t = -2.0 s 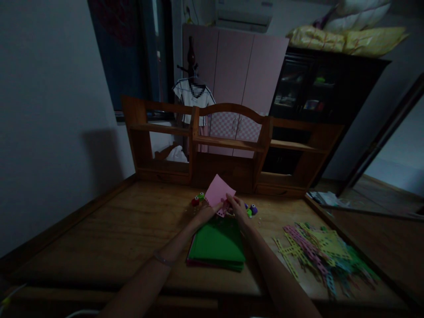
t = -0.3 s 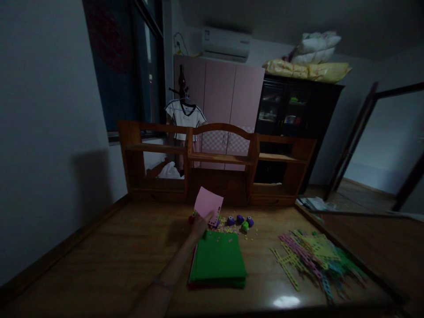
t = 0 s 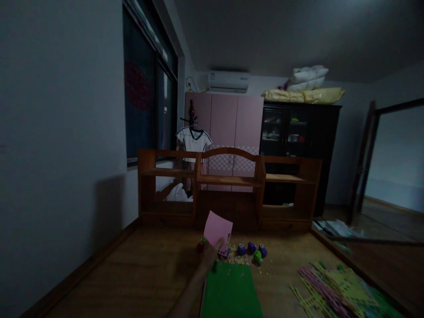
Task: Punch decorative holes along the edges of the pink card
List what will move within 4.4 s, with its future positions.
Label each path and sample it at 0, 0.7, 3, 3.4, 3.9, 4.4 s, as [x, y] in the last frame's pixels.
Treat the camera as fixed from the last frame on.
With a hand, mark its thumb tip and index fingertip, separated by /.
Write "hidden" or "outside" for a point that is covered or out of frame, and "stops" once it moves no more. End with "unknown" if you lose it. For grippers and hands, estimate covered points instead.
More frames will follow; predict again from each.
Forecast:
pink card: [218, 230] [216, 231] hidden [222, 221] [219, 226] [217, 224]
red craft punch: hidden [243, 227] [243, 231] [242, 234] [241, 234] [236, 238]

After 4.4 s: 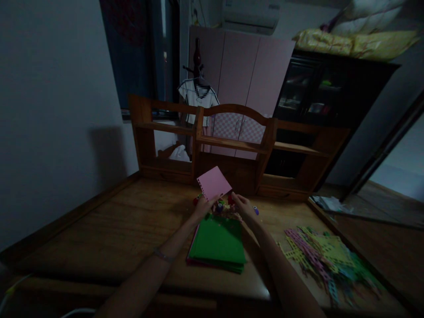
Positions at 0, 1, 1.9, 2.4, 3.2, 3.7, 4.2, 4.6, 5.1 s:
pink card: [214, 184] [218, 185] [222, 189] stops
left hand: [220, 196]/[220, 195] [222, 198]/[223, 197] [224, 204]/[225, 207] [224, 203]/[226, 202] [224, 203]/[225, 202] [223, 198]/[223, 197] [220, 197]/[221, 197] [220, 197]/[222, 197] [220, 197]/[219, 206]

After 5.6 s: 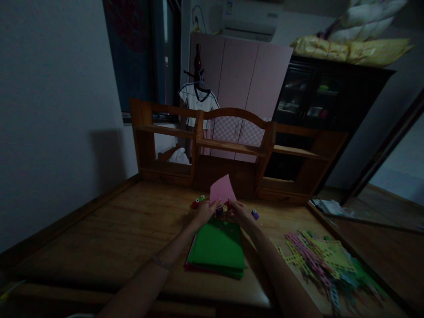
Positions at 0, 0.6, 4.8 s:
pink card: [223, 191] [221, 190] [213, 205]
red craft punch: [230, 207] [229, 206] [240, 204]

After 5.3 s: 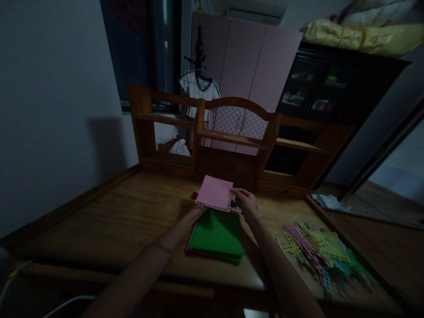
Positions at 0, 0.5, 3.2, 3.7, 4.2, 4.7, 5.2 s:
pink card: [215, 193] [220, 190] [226, 186] stops

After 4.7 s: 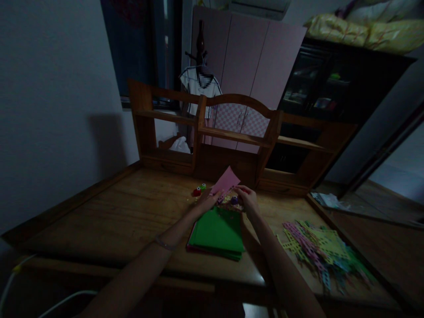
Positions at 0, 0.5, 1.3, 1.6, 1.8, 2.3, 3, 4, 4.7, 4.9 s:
pink card: [225, 182] [225, 181] [225, 181] [223, 178] [223, 177] [223, 174] [222, 176] [208, 174] [210, 174] [212, 174]
red craft punch: [245, 191] [244, 189] [245, 191] [244, 191] [243, 192] [242, 191] [242, 192] [244, 189] [229, 197] [229, 198]
left hand: [224, 190]/[224, 189] [223, 190]/[224, 188] [224, 191]/[224, 188] [221, 186]/[222, 191] [218, 183]/[218, 188] [216, 182]/[217, 187] [213, 182]/[214, 184] stops
right hand: [236, 189]/[235, 189] [235, 188]/[235, 188] [238, 187]/[235, 188] [234, 188]/[234, 191] [232, 190]/[232, 193] [234, 188]/[233, 191] [234, 189]/[233, 191] [239, 188]/[242, 186] [224, 202]/[225, 195] [225, 203]/[225, 194]

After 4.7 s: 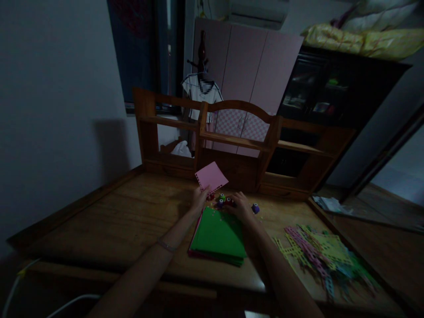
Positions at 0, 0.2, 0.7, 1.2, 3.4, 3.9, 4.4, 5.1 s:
purple craft punch: [221, 203] [221, 203] [221, 203] [221, 203] [233, 197] [224, 202] [220, 204] [219, 206]
right hand: [225, 206]/[226, 199] [226, 207]/[226, 198] [226, 207]/[226, 200] [222, 208]/[220, 197] [229, 199]/[231, 195] [222, 205]/[222, 198] [218, 207]/[217, 202] [254, 203]/[257, 206]

